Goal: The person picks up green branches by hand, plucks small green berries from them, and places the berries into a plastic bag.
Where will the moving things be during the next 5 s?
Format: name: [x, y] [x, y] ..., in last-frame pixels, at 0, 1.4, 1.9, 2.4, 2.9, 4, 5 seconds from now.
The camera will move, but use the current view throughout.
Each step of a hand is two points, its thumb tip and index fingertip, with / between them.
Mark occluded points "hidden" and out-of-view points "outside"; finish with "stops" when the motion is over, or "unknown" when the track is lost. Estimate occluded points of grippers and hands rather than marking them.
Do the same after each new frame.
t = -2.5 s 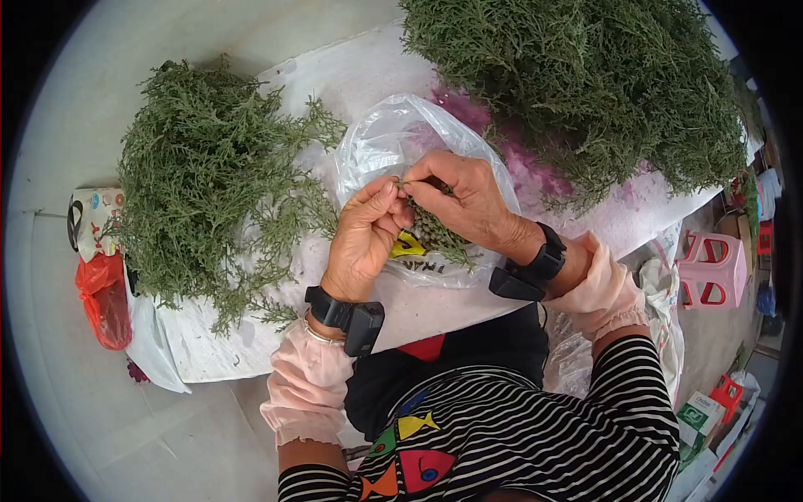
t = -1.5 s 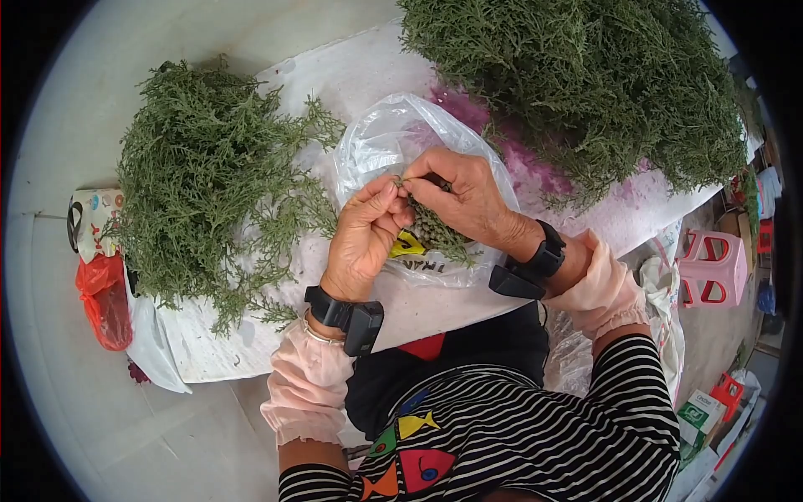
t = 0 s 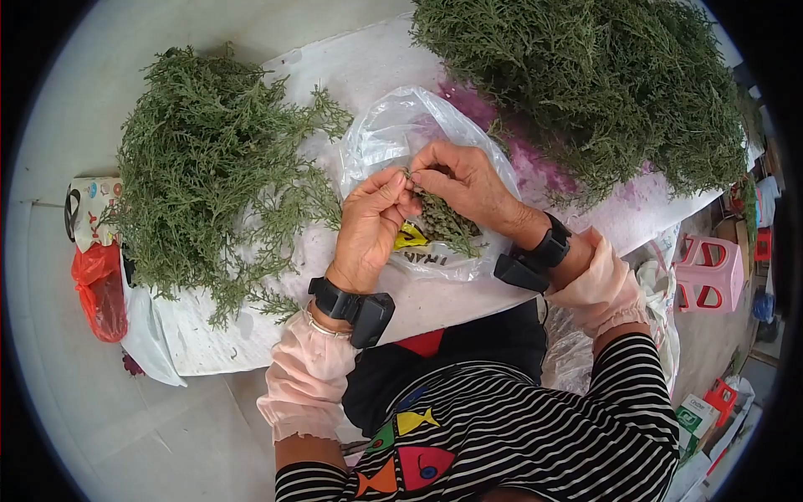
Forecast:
clear smiley-face plastic bag of berries: [424, 182] [424, 182] [454, 203] [431, 205] [451, 199] [433, 196] [433, 196]
green cypress sprig: hidden hidden [606, 220] [497, 214] [643, 314] [550, 352] [483, 263]
left hand: [395, 176]/[401, 171] [294, 123]/[269, 106] [392, 178]/[372, 138] [354, 236]/[333, 199] [449, 240]/[452, 206] [500, 291]/[507, 273] [492, 272]/[491, 245]
right hand: [421, 177]/[418, 176] [618, 146]/[622, 123] [637, 158]/[638, 123] [491, 169]/[465, 148] [634, 242]/[629, 227] [522, 304]/[524, 289] [511, 192]/[510, 164]

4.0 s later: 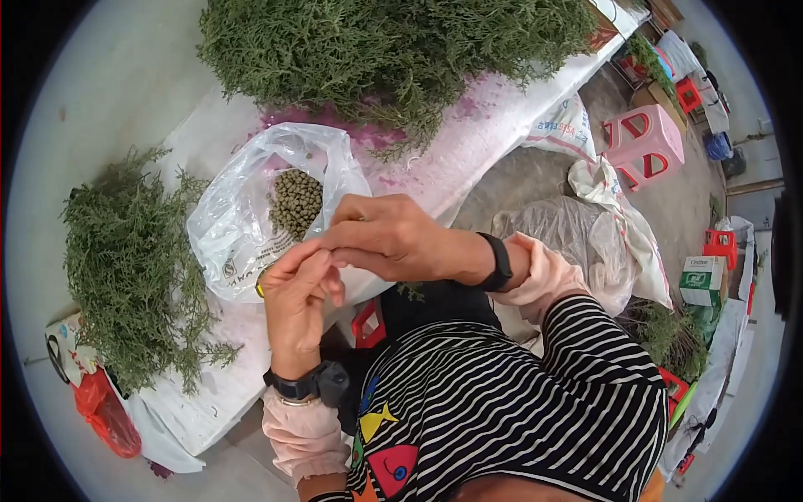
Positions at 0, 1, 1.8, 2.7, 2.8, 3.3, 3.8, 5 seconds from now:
green cypress sprig: [404, 287] [293, 242] [321, 373] [311, 393] [313, 389] [299, 392] [265, 365] [271, 372]
left hand: [322, 256]/[327, 240] [303, 244]/[293, 225] [297, 393]/[296, 389] [292, 413]/[296, 419] [294, 409]/[298, 415] [282, 417]/[286, 421] [248, 368]/[251, 364] [252, 387]/[252, 385]
right hand: [341, 257]/[328, 245] [293, 177]/[285, 158] [500, 346]/[500, 328] [511, 400]/[510, 393] [516, 399]/[515, 394] [478, 313]/[477, 311] [443, 273]/[445, 274] [451, 188]/[431, 164]

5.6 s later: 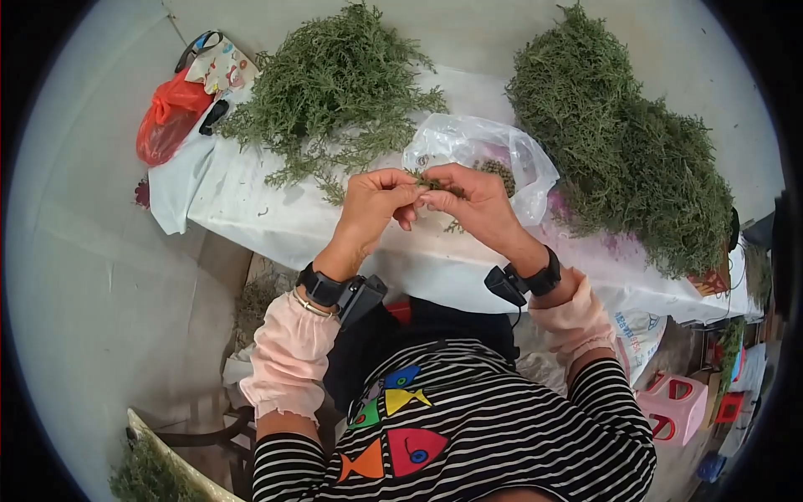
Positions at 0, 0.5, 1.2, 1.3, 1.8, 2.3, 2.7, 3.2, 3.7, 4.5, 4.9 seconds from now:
green cypress sprig: [437, 191] [486, 158] [485, 152] [481, 158] [495, 156] [493, 150] [494, 150] [488, 149] [491, 159] [561, 117] [658, 164]
small green cypress sprig: [331, 190] [344, 179] [361, 165] [363, 144] hidden hidden hidden hidden hidden hidden hidden
left hand: [420, 188]/[421, 188] [369, 169]/[370, 161] [366, 185]/[370, 181] [363, 167]/[366, 163] [464, 120]/[467, 114] [473, 125]/[478, 125] [466, 127]/[471, 124] [468, 130]/[473, 126] [467, 131]/[472, 129] stops
right hand: [430, 198]/[425, 176] [478, 131]/[470, 134] [478, 126]/[474, 130] [472, 131]/[467, 134] [487, 127]/[479, 126] [488, 129]/[482, 129] [492, 133]/[491, 131] [487, 134]/[487, 132] [488, 132]/[482, 135] [568, 112]/[567, 110] [678, 147]/[676, 145]

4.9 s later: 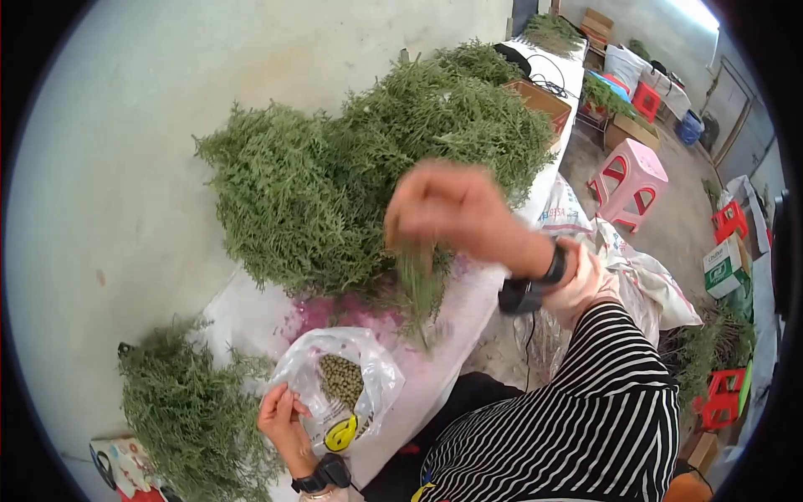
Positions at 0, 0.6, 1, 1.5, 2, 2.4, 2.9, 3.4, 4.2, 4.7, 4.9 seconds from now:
green cypress sprig: hidden hidden hidden [399, 186] [323, 387] [295, 384] [302, 381] [313, 384] [307, 391] stops
left hand: [284, 394]/[282, 385] [290, 387]/[288, 377] [293, 398]/[293, 389] [297, 403]/[298, 392] [317, 395]/[323, 381] [299, 393]/[303, 392] [307, 386]/[309, 388] [306, 387]/[307, 383] [268, 391]/[269, 379] stops
right hand: [416, 217]/[412, 212] [410, 269]/[398, 264] [339, 242]/[345, 219] [412, 185]/[419, 179] [347, 384]/[366, 384] [282, 377]/[268, 363] [280, 370]/[271, 363] [285, 368]/[281, 365] [285, 377]/[282, 374] stops

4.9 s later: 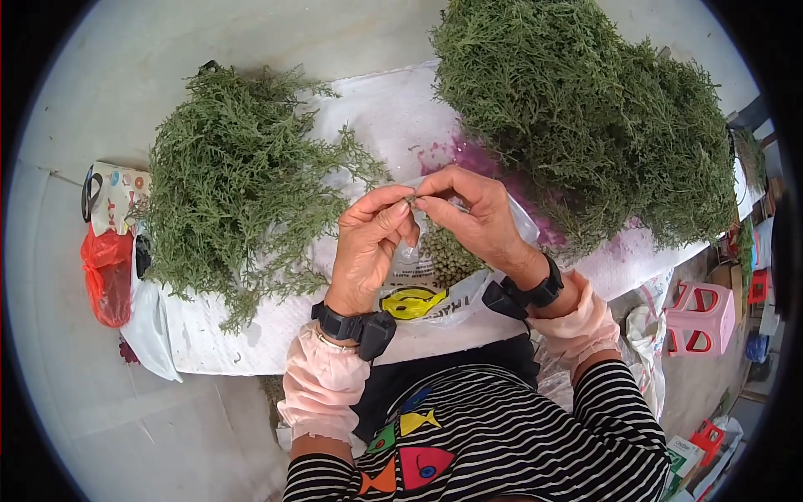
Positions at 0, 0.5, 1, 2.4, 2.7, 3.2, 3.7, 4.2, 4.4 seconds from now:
green cypress sprig: [442, 235] [443, 234] [442, 231] [452, 219] [449, 218] [450, 241] stops

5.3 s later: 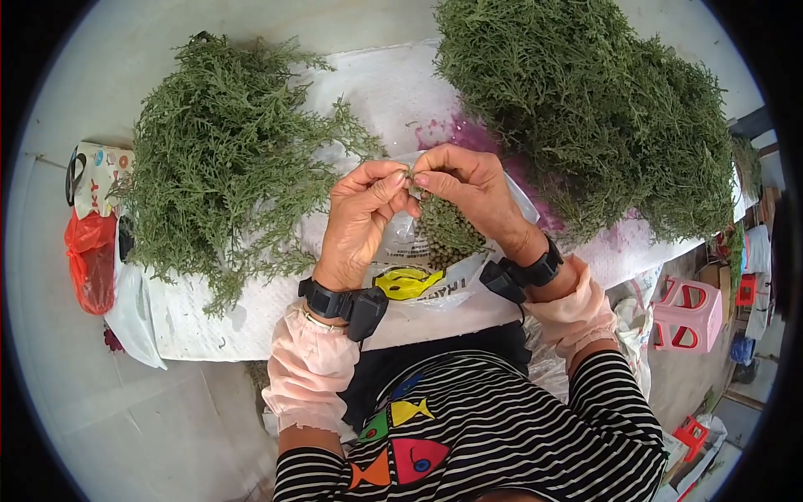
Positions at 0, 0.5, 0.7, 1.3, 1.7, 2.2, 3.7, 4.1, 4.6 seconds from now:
green cypress sprig: [448, 222] [448, 223] [447, 225] [445, 226] [436, 197] hidden hidden hidden hidden
left hand: [394, 175]/[401, 170] [397, 177]/[404, 172] [397, 176]/[404, 172] [405, 179]/[408, 170] [435, 203]/[429, 152] [139, 129]/[121, 120] [204, 205]/[190, 192] [371, 242]/[358, 192] [508, 110]/[473, 93]
right hand: [425, 182]/[417, 179] [424, 182]/[419, 183] [424, 181]/[419, 183] [425, 180]/[422, 178] [450, 150]/[442, 136] [649, 98]/[651, 70] [629, 70]/[616, 23] [578, 93]/[578, 57] [530, 155]/[524, 111]

